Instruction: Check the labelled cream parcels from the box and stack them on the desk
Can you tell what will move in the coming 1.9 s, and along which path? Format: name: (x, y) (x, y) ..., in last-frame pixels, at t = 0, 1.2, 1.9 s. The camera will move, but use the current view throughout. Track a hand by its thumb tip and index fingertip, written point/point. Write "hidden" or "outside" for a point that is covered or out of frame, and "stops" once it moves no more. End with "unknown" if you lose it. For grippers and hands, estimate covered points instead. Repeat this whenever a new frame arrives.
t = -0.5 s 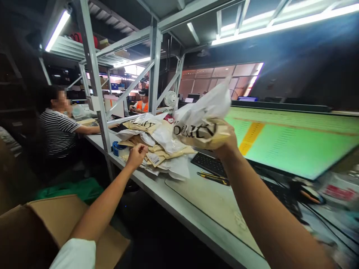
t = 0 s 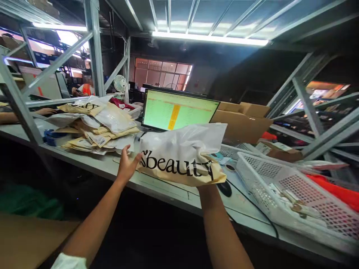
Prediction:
bulky cream and white parcel: (181, 155) (153, 174) (149, 170)
black computer mouse: (225, 188) (218, 181) (218, 182)
left hand: (143, 157)/(133, 147) (177, 208)/(179, 193) (175, 218)/(183, 199)

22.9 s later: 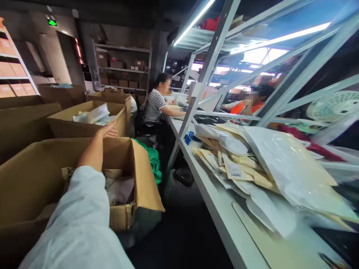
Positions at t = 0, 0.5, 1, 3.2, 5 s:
flat cream and white parcel: (292, 168) (292, 165) (347, 201) outside outside
left hand: (120, 115)/(118, 127) (264, 178)/(291, 166) (340, 202)/outside outside (278, 254)/(268, 244)

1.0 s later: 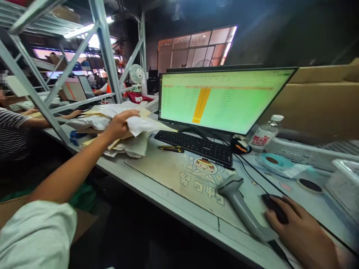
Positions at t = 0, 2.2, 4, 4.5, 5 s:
flat cream and white parcel: (143, 122) (169, 186) (171, 185) (177, 187) (177, 187)
left hand: (134, 126)/(141, 120) (138, 218)/(142, 227) (130, 174)/(130, 172) (203, 152)/(201, 145) (211, 151)/(206, 143)

